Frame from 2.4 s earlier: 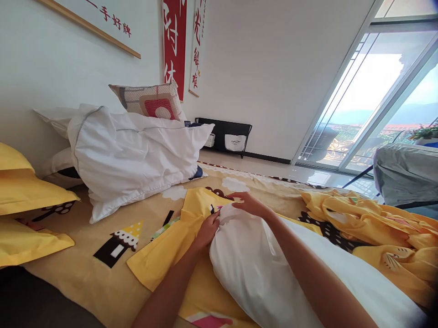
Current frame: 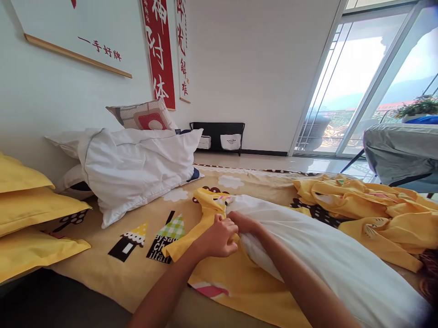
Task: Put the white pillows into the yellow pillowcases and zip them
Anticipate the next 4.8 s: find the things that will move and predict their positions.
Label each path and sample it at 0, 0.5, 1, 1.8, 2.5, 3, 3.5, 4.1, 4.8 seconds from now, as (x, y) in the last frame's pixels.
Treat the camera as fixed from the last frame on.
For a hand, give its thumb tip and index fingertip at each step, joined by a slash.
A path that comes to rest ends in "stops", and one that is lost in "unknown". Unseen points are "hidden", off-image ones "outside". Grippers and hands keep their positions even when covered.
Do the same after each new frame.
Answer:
white pillow: (307, 254) (301, 257) (323, 268) (329, 283) (340, 296) (352, 309) (333, 299) (337, 309) (361, 306)
yellow pillowcase with rabbit print: (226, 269) (216, 263) (208, 261) (204, 254) (213, 234) (215, 231) (227, 232) (224, 236) (232, 226)
left hand: (230, 241)/(228, 241) (224, 239)/(217, 244) (223, 205)/(227, 195) (225, 194)/(228, 193) (274, 213)/(273, 211) (274, 224)/(275, 220) (281, 260)/(287, 253) (237, 204)/(226, 203) (232, 186)/(218, 192)

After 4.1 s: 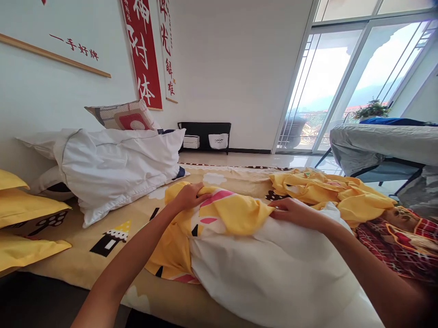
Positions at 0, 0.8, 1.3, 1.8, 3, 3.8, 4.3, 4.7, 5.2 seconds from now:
white pillow: (281, 269) (280, 256) (280, 254) (278, 250) (278, 239) (274, 224) (270, 221) (276, 235) (267, 233)
yellow pillowcase with rabbit print: (198, 223) (199, 211) (199, 209) (201, 207) (213, 255) (217, 255) (214, 255) (213, 252) (205, 249)
left hand: (210, 195)/(202, 196) (200, 178)/(189, 184) (198, 179)/(183, 182) (201, 168)/(186, 173) (194, 226)/(190, 229) (213, 242)/(209, 240) (235, 248)/(230, 242) (215, 239)/(210, 241) (223, 239)/(216, 238)
right hand: (267, 212)/(270, 217) (283, 190)/(295, 197) (292, 195)/(287, 192) (306, 196)/(298, 191) (242, 228)/(224, 224) (231, 207)/(217, 206) (223, 206)/(210, 205) (228, 238)/(217, 235) (219, 243)/(217, 243)

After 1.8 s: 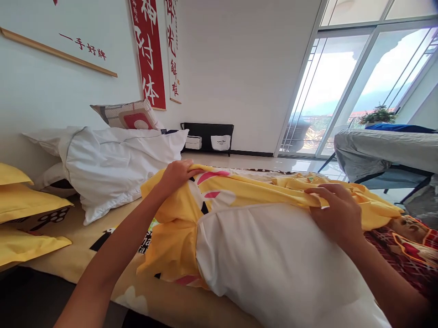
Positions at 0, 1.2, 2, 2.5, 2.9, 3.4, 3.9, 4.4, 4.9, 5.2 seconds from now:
white pillow: (281, 255) (280, 243) (276, 228) (272, 225) (277, 240) (268, 237) (271, 246) (269, 251) (267, 249) (269, 255)
yellow pillowcase with rabbit print: (202, 208) (213, 257) (216, 257) (214, 257) (213, 254) (205, 250) (201, 246) (193, 243) (193, 245) (198, 228)
left hand: (204, 168)/(188, 173) (194, 227)/(190, 229) (213, 244)/(209, 241) (235, 251)/(230, 244) (216, 241)/(210, 243) (224, 241)/(217, 240) (220, 219)/(210, 225) (210, 195)/(214, 192) (230, 189)/(229, 190) (254, 217)/(246, 223)
right hand: (310, 200)/(302, 195) (243, 231)/(225, 226) (232, 209)/(218, 207) (224, 208)/(211, 206) (228, 240)/(217, 237) (219, 245)/(218, 245) (233, 217)/(233, 218) (235, 233)/(224, 232) (221, 230)/(215, 233) unknown

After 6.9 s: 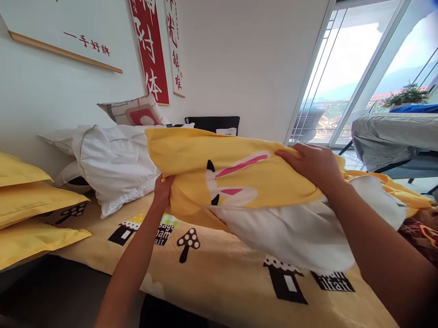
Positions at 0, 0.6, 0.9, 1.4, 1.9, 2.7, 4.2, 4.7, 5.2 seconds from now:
white pillow: (287, 223) (280, 242) (281, 247) (276, 258) (295, 250) (278, 254) (320, 264) (317, 266) (318, 274)
yellow pillowcase with rabbit print: (236, 178) (234, 198) (232, 203) (237, 213) (239, 213) (235, 216) (247, 250) (251, 250) (252, 251)
left hand: (175, 175)/(174, 173) (194, 185)/(192, 181) (190, 178)/(188, 173) (179, 179)/(176, 176) (169, 180)/(168, 181) unknown
right hand: (276, 155)/(291, 163) (263, 178)/(257, 180) (248, 182)/(244, 184) (258, 191)/(262, 193) (214, 195)/(214, 172) (209, 179)/(211, 181) (213, 281)/(216, 288) (208, 287)/(202, 286) (202, 296)/(187, 272)

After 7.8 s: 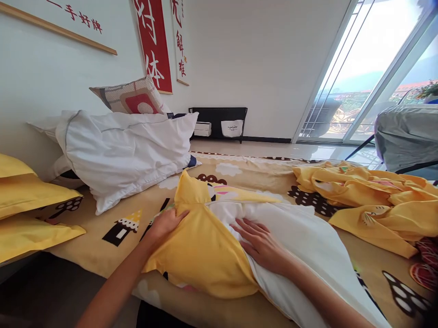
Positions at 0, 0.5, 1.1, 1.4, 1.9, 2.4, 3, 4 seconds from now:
white pillow: (281, 246) (273, 242) (254, 213) (253, 212) (253, 205) (273, 234) (274, 231) (288, 239)
yellow pillowcase with rabbit print: (205, 241) (199, 240) (225, 250) (222, 247) (223, 249) (226, 262) (227, 256) (217, 251)
left hand: (186, 209)/(178, 216) (169, 204)/(168, 207) (229, 251)/(233, 248) (244, 250)/(242, 248) (273, 256)/(277, 252) (245, 255)/(235, 249) (247, 232)/(235, 227) (233, 211)/(230, 210)
right hand: (245, 241)/(234, 224) (261, 257)/(249, 233) (267, 201)/(258, 203) (263, 200)/(254, 203) (249, 193)/(238, 196) (296, 268)/(284, 273) (268, 267)/(249, 262) (231, 238)/(224, 223)

